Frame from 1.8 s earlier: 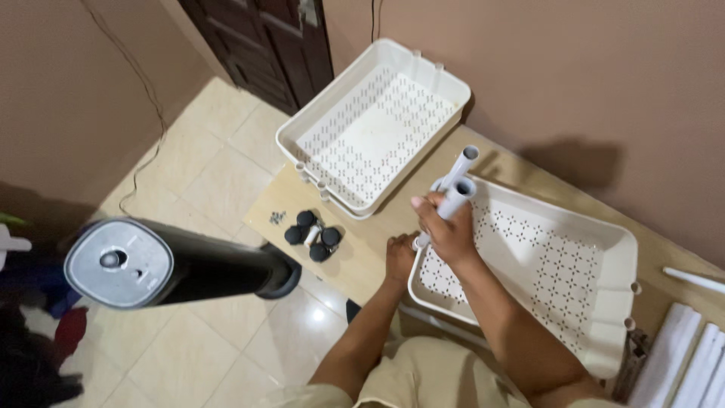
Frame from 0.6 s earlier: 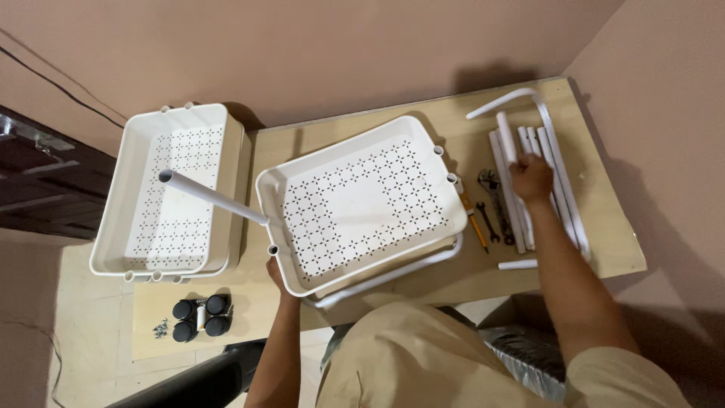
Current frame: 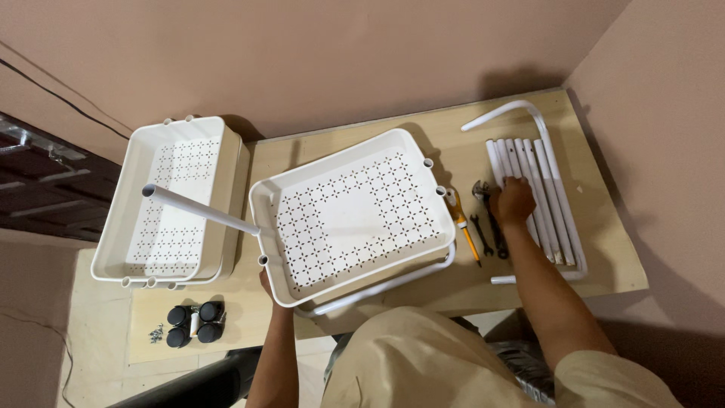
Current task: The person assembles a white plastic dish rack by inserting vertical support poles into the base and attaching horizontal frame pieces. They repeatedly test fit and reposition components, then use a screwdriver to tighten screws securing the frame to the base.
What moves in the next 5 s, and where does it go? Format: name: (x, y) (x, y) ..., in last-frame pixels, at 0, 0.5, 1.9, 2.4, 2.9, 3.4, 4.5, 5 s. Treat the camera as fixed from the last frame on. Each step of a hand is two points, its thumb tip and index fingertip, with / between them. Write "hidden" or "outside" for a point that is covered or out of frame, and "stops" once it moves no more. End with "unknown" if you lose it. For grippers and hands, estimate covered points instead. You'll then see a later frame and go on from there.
white perforated basket with tube legs: (352, 218) (354, 217) (321, 231) (334, 227) (332, 222) (335, 221) (349, 221) (357, 221)
straight white support pole: (204, 211) (204, 211) (206, 206) (201, 210) (221, 208) (207, 207) (200, 206) (210, 202)
left hand: (287, 258)/(287, 261) (287, 259)/(288, 260) (269, 258)/(266, 239) (285, 236)/(278, 223) (277, 232)/(278, 224) (274, 227)/(273, 215) (276, 230)/(276, 221) (278, 229)/(279, 222)
right hand: (498, 188)/(504, 181) (500, 189)/(507, 184) (211, 231)/(207, 202) (200, 231)/(199, 228) (211, 214)/(231, 225) (199, 210)/(220, 220) (202, 225)/(223, 226) (207, 219)/(216, 220)

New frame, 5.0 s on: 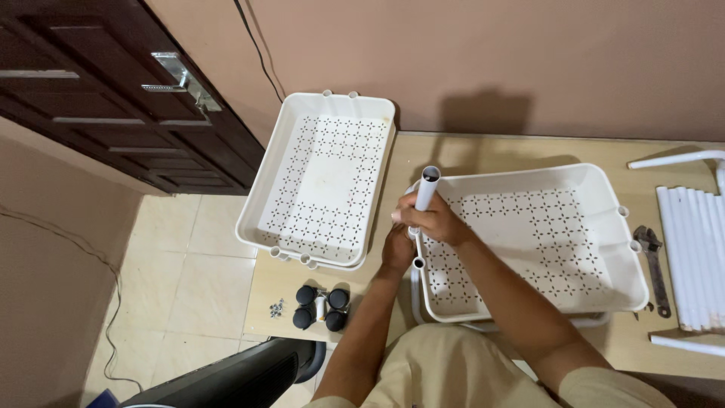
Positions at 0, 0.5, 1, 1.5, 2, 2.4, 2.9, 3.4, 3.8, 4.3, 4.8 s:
white perforated basket with tube legs: (527, 245) (528, 246) (525, 253) (513, 249) (503, 244) (501, 243) (516, 240) (537, 245) stops
straight white support pole: (423, 201) (419, 202) (425, 221) (545, 146) outside (715, 228) (687, 247) (679, 247) (685, 249) hidden hidden
left hand: (417, 233)/(418, 225) (416, 235)/(418, 227) (414, 231)/(418, 222) (415, 236)/(418, 226) (406, 235)/(409, 225) (403, 232)/(406, 225) (394, 255)/(391, 243) (412, 288)/(409, 281) (424, 290)/(424, 281) (468, 288)/(469, 275) (452, 295)/(448, 281)
right hand: (398, 215)/(408, 219) (394, 216)/(421, 220) (394, 235)/(424, 235) (524, 163)/(518, 164) outside (712, 217)/(720, 215) (662, 241)/(671, 235) (665, 239)/(668, 234) (657, 244)/(671, 235) (660, 243)/(661, 236) (662, 249)/(670, 243)

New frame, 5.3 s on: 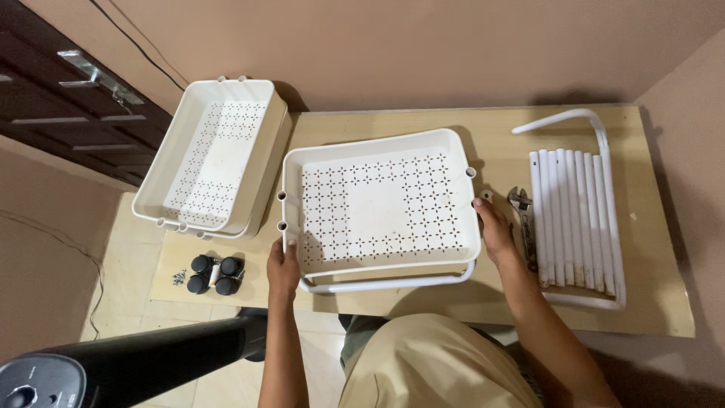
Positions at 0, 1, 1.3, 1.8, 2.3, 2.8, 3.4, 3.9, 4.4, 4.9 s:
white perforated basket with tube legs: (379, 205) (396, 207) (404, 210) (402, 211) (402, 222) (399, 214) (409, 205) (404, 229) (401, 245) (400, 242)
left hand: (292, 242)/(293, 237) (292, 238)/(303, 233) (298, 230)/(312, 225) (302, 222)/(316, 216) (290, 218)/(313, 212) (288, 229)/(298, 217) (274, 237)/(287, 214) (282, 232)/(295, 221) (287, 239)/(289, 218) (284, 240)/(285, 217)
right hand: (479, 203)/(469, 200) (507, 226)/(492, 230) (515, 256)/(490, 234) (499, 275)/(485, 246) (517, 283)/(494, 259) (540, 254)/(525, 200) (496, 231)/(505, 209) (493, 251)/(497, 213) (510, 222)/(503, 213) (515, 227)/(503, 232)

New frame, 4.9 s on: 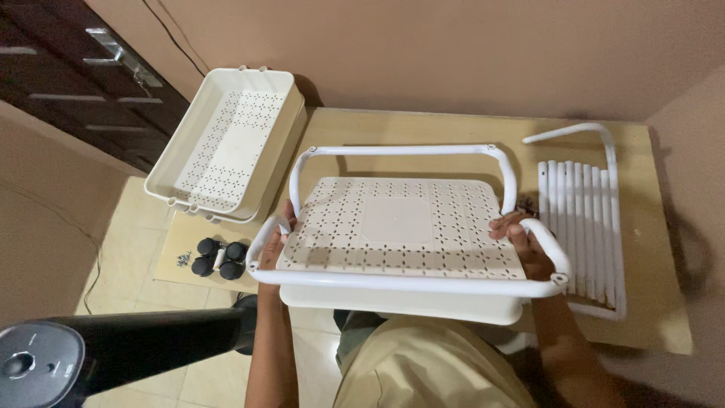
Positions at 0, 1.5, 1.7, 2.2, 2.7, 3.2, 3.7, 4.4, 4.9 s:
white perforated basket with tube legs: (402, 236) (418, 253) (413, 250) (412, 235) (395, 229) (388, 222) (381, 211) (377, 211) (383, 214)
left hand: (287, 230)/(289, 209) (328, 221)/(335, 204) (328, 224)/(336, 206) (304, 219)/(314, 200) (285, 231)/(294, 211) (282, 237)/(295, 220) (293, 232)/(299, 208) (290, 227)/(297, 203) (296, 227)/(293, 205)
right hand: (514, 228)/(502, 234) (567, 239)/(542, 185) (558, 240)/(540, 180) (567, 238)/(527, 175) (536, 215)/(480, 175) (493, 217)/(475, 178) (470, 230)/(473, 180) (464, 222)/(463, 190) (468, 234)/(472, 226)

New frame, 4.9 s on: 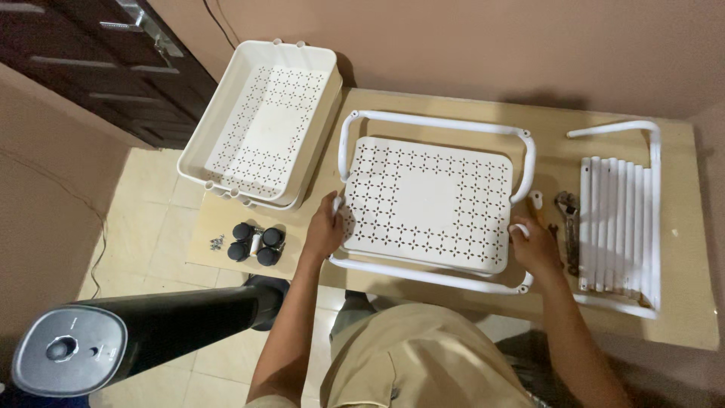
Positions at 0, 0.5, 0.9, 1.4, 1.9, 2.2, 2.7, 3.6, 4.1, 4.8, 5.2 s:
white perforated basket with tube legs: (427, 204) (427, 207) (424, 203) (424, 203) (424, 203) (424, 203) (424, 203) (419, 239) (442, 234) (428, 222) (428, 208)
left hand: (337, 214)/(333, 191) (353, 216)/(338, 187) (417, 211)/(413, 177) (416, 211)/(410, 179) (415, 209)/(407, 176) (397, 201)/(389, 168) (315, 242)/(312, 211) (285, 184)/(278, 170) (296, 112)/(290, 87) (340, 121)/(338, 119) (350, 122)/(352, 117)
right hand: (512, 227)/(514, 219) (500, 226)/(516, 205) (422, 220)/(435, 184) (419, 220)/(432, 185) (418, 225)/(431, 185) (435, 252)/(444, 211) (547, 269)/(541, 238) (595, 232)/(578, 214) (630, 157)/(595, 185) (561, 145)/(538, 163) (542, 135)/(526, 150)

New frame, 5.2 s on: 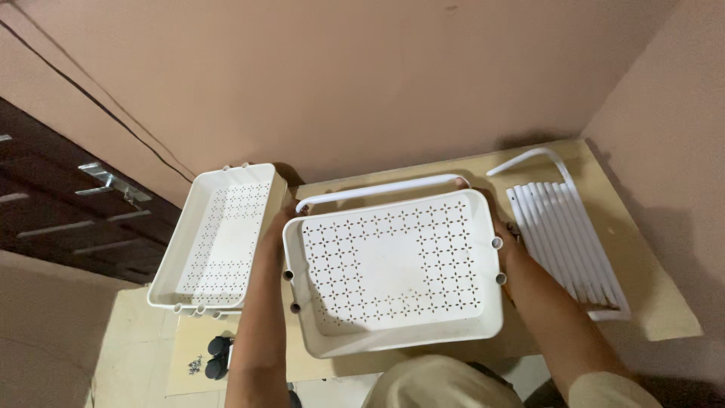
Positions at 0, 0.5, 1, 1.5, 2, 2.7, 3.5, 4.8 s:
white perforated basket with tube legs: (393, 270) (393, 254) (390, 248) (389, 248) (387, 243) (373, 243) (351, 247) (369, 250)
left hand: (305, 214)/(306, 209) (309, 210)/(309, 208) (313, 207)/(312, 204) (314, 206)/(309, 199) (342, 217)/(335, 203) (463, 273)/(440, 233) (420, 276)/(411, 240) (458, 298)/(440, 310)
right hand: (458, 183)/(453, 198) (454, 183)/(451, 193) (449, 177)/(448, 185) (446, 181)/(447, 186) (474, 224)/(463, 228) (464, 247)/(453, 249) (428, 254)/(437, 246) (457, 260)/(456, 260)

